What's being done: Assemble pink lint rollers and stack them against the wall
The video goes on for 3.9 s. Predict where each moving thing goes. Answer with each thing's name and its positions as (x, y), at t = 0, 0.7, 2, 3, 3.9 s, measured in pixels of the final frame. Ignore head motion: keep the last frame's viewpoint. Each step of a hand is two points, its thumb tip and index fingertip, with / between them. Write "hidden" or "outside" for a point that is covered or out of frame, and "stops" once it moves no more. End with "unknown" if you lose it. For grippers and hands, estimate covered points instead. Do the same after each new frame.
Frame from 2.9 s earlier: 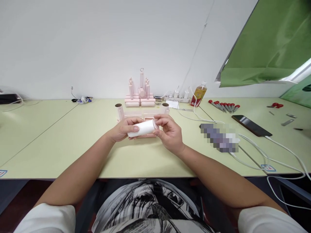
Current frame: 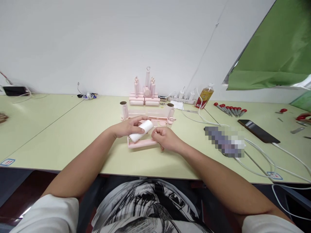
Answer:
white adhesive roll: (141, 131) (140, 132) (141, 132) (147, 132) (147, 133)
left hand: (145, 132)/(151, 121) (145, 131)/(150, 122) (142, 134)/(152, 124) (156, 138)/(157, 132) (156, 138)/(156, 132)
right hand: (152, 136)/(154, 139) (149, 132)/(148, 138) (148, 130)/(151, 134) (151, 125)/(150, 132) (149, 127)/(151, 133)

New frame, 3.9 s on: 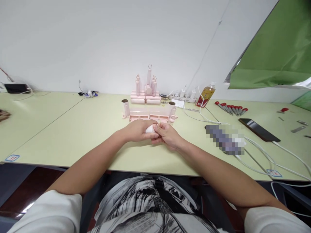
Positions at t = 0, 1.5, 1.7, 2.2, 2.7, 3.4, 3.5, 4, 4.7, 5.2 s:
white adhesive roll: (150, 129) (140, 119) (139, 123) (147, 135) (143, 136) stops
pink roller housing: hidden (139, 130) (140, 130) (141, 144) stops
translucent pink roller handle: (172, 114) (172, 114) (170, 123) (170, 123) (168, 120) (157, 119) (158, 120) (157, 117) (159, 122) (159, 122)
left hand: (158, 136)/(157, 130) (149, 122)/(146, 113) (148, 119)/(146, 114) (152, 144)/(153, 134) (153, 136)/(154, 128) (154, 120)/(147, 121) (153, 119)/(145, 119) (152, 119)/(149, 115) (151, 125)/(145, 130) (149, 125)/(144, 128)
right hand: (151, 124)/(153, 130) (152, 130)/(152, 120) (178, 114)/(177, 111) (166, 116)/(168, 119) (164, 120)/(165, 119) (161, 120)/(162, 116) (168, 113)/(170, 114) (169, 113)/(170, 114) (163, 123)/(161, 119) (163, 123)/(162, 120)

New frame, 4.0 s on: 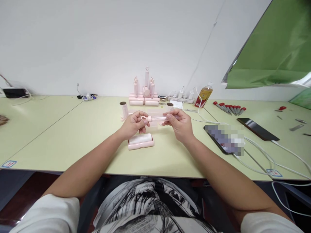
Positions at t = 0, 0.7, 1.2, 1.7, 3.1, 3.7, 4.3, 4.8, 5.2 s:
white adhesive roll: (140, 139) (140, 139) (140, 139) (140, 139) (140, 126) (144, 127) (143, 126) (158, 108) (150, 115)
pink roller housing: (141, 145) (141, 145) (141, 145) (141, 145) (145, 130) (147, 133) (148, 129) (161, 114) (154, 121)
translucent pink roller handle: (155, 119) (157, 123) (158, 124) (163, 121) (154, 132) (155, 135) (154, 131) (165, 120) (162, 125)
translucent roller cover: (152, 129) hidden hidden hidden hidden hidden hidden (148, 128) (139, 111)
left hand: (150, 121)/(147, 117) (149, 127)/(144, 132) (147, 127)/(143, 130) (152, 127)/(147, 132) (150, 122)/(148, 120) (154, 126)/(150, 121) (147, 114)/(146, 116) (144, 133)/(149, 123) (137, 114)/(136, 110)
right hand: (167, 114)/(168, 115) (161, 125)/(160, 121) (161, 125)/(161, 121) (165, 122)/(167, 112) (150, 136)/(152, 139) (150, 138)/(153, 140) (152, 134)/(155, 136) (162, 119)/(164, 123) (157, 127)/(160, 129)

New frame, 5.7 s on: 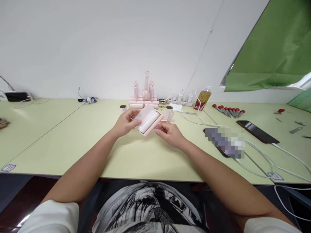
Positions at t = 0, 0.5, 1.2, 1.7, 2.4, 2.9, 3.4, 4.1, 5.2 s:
white adhesive roll: (149, 121) (156, 119) hidden hidden hidden hidden hidden hidden hidden
pink roller housing: (153, 126) (159, 123) (151, 99) (152, 103) (152, 103) (152, 104) (152, 103) (151, 101) (158, 97)
translucent pink roller handle: (159, 129) (166, 140) (152, 88) (153, 92) (151, 93) (150, 93) (151, 92) (151, 90) (151, 79)
translucent roller cover: (145, 117) (154, 118) (151, 104) (151, 108) (151, 109) (151, 109) (151, 108) (150, 106) (158, 103)
left hand: (142, 122)/(142, 114) (152, 133)/(157, 120) (150, 102)/(148, 97) (152, 109)/(150, 103) (151, 109)/(147, 106) (154, 108)/(148, 105) unknown
right hand: (156, 131)/(157, 133) (153, 127)/(156, 132) (159, 121)/(154, 125) (152, 129)/(151, 131) (150, 133)/(149, 133) (149, 135)/(148, 135) (148, 137)/(147, 137) (149, 133)/(148, 131) (158, 120)/(163, 112)

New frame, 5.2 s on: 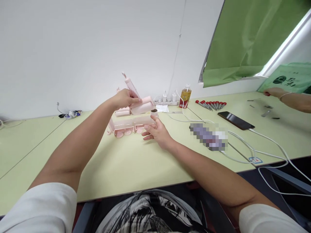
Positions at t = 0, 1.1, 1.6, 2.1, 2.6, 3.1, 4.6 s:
pink roller housing: (141, 103) (138, 112) stops
translucent pink roller handle: (131, 86) (137, 102) stops
translucent roller cover: (142, 108) (139, 116) stops
white adhesive roll: (110, 124) (110, 124) (109, 124) (101, 111) (147, 123) (149, 133) (147, 138)
pink round end cap: (128, 133) (128, 133) (128, 133) (128, 133) hidden hidden (140, 131)
left hand: (142, 103)/(138, 105) (120, 106)/(118, 107) (104, 123)/(108, 118) (99, 110)/(96, 112) (133, 140)/(131, 136) (136, 145)/(132, 143) (140, 140)/(139, 123)
right hand: (143, 126)/(149, 116) (135, 151)/(133, 146) (137, 150)/(135, 147) (136, 146)/(135, 138) (148, 124)/(154, 122) (143, 131)/(146, 127) (140, 138)/(140, 132)

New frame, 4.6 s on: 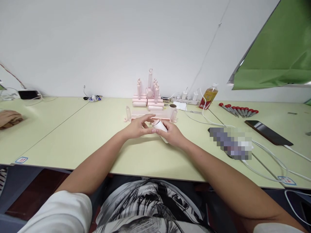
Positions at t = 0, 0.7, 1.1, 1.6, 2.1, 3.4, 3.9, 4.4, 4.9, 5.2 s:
white adhesive roll: (162, 131) (166, 130) (165, 130) (164, 127) (163, 123) (157, 127) (156, 127) (156, 126) (165, 121) (166, 119)
pink round end cap: (156, 123) (163, 120) (166, 119) (170, 120) (174, 121) hidden hidden hidden hidden hidden
pink round end cap: hidden hidden (141, 129) (145, 127) (148, 125) (145, 126) (144, 126) (144, 124) (153, 117) (153, 116)
left hand: (155, 131)/(155, 116) (146, 127)/(149, 114) (140, 133)/(140, 131) (153, 143)/(149, 137) (150, 122)/(149, 124) (146, 112)/(156, 122) (143, 110)/(155, 120) (141, 109)/(152, 117) (158, 125)/(155, 112) (143, 128)/(143, 119)
right hand: (155, 130)/(154, 124) (158, 125)/(161, 118) (163, 120)/(165, 119) unknown

